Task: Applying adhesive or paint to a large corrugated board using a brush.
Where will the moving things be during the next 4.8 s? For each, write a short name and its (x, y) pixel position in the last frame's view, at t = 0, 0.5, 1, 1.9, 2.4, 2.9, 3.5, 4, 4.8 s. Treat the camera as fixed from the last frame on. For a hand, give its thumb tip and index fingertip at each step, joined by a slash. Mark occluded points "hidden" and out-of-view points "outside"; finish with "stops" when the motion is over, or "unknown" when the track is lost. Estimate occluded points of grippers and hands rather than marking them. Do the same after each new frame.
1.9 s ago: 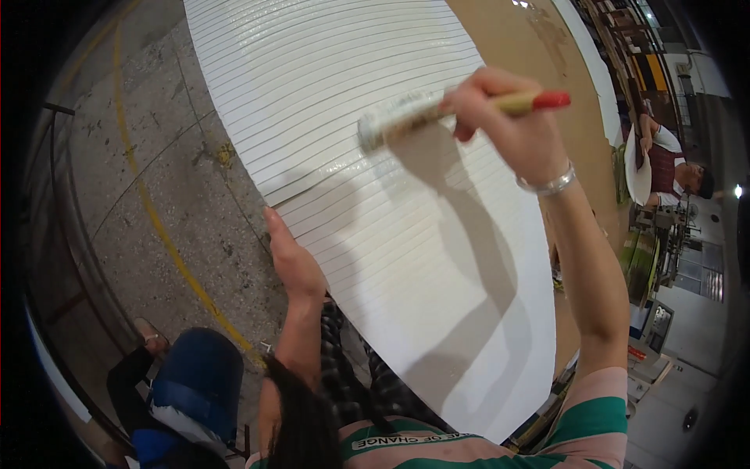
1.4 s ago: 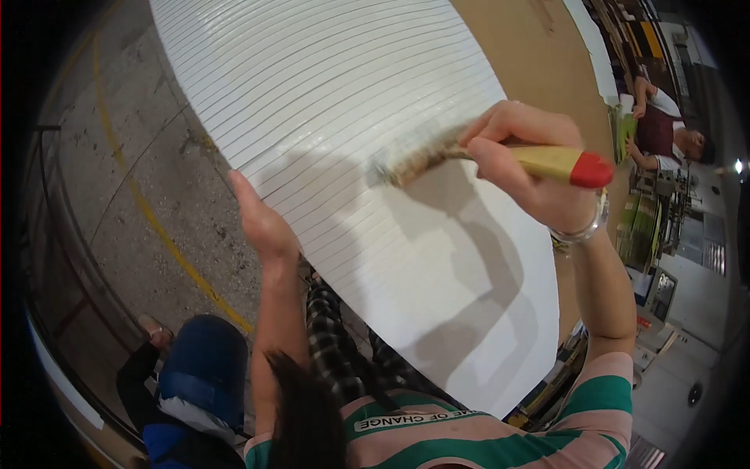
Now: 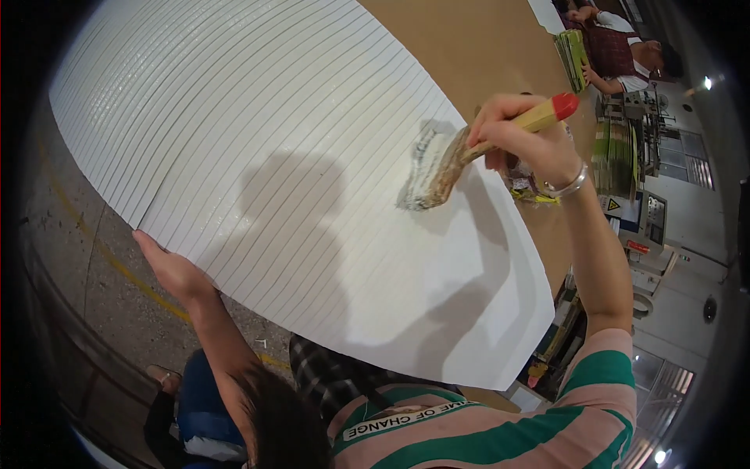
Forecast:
wide paintbrush with red-tipped wooden handle: (475, 148) (513, 148) (425, 49) (463, 99) (495, 173) (519, 232) (518, 216) (523, 241) (469, 253)
left hand: (136, 235)/(147, 215) (133, 228)/(143, 213) (136, 224)/(147, 211) (126, 231)/(134, 215) (127, 225)/(135, 208) (121, 217)/(132, 205) (110, 207)/(132, 182) (256, 327)/(267, 283) (280, 303)/(287, 264)
right hand: (485, 128)/(487, 145) (525, 136)/(508, 144) (449, 33)/(422, 44) (478, 80)/(463, 95) (502, 160)/(499, 172) (518, 217)/(521, 229) (530, 209)/(529, 220) (522, 227)/(526, 236) (481, 266)/(496, 264)

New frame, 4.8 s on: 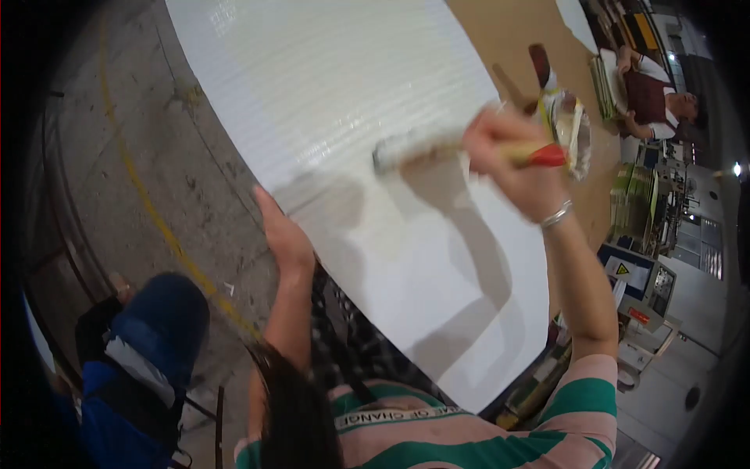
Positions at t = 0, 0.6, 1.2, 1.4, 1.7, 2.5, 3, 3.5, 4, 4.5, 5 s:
wide paintbrush with red-tipped wooden handle: (463, 150) (407, 24) (391, 99) (410, 215) (421, 232) (456, 293) (438, 277) (493, 288) (619, 147) (586, 141) (599, 146)
left hand: (255, 187)/(278, 168) (274, 191)/(299, 169) (267, 181)/(301, 159) (261, 178)/(295, 155) (255, 175)/(290, 146) (271, 187)/(293, 168) (290, 218)/(317, 188) (280, 226)/(295, 199) (295, 242)/(274, 217) (262, 233)/(267, 220) (252, 235)/(253, 225)
right hand: (474, 165)/(491, 175) (432, 20)/(442, 47) (383, 93)/(409, 108) (406, 191)/(434, 192) (416, 230)/(445, 223) (451, 282)/(478, 280) (439, 290)/(468, 283) (500, 275)/(513, 278) (648, 137)/(625, 139) (607, 127)/(587, 135) (637, 152)/(612, 145)

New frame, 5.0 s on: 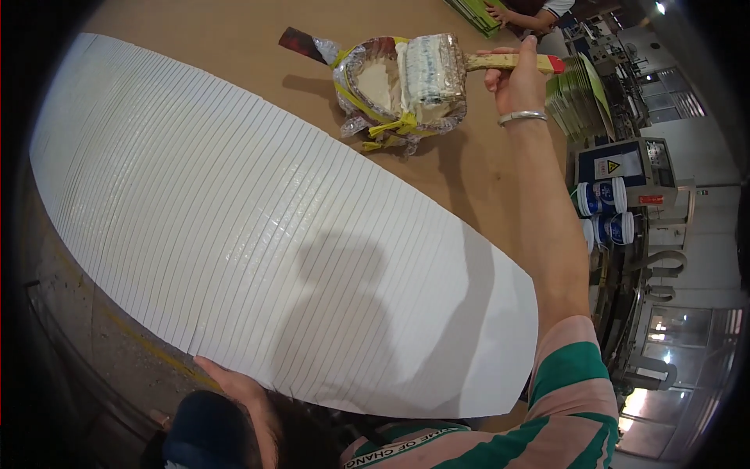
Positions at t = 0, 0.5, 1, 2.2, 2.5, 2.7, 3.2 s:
wide paintbrush with red-tipped wooden handle: (478, 63) (521, 78) (414, 254) (393, 267) (340, 210) (404, 280) (365, 268)
left hand: (196, 353)/(204, 338) (193, 352)/(195, 329) (185, 342)/(192, 314) (209, 354)/(214, 324) (218, 354)/(224, 323) (215, 364)/(221, 335) (225, 364)/(231, 327)
right hand: (529, 38)/(493, 51) (582, 79)/(541, 74) (434, 243)/(422, 242) (396, 255)/(404, 257) (357, 225)/(374, 224) (384, 260)/(405, 262) (358, 260)/(382, 261)

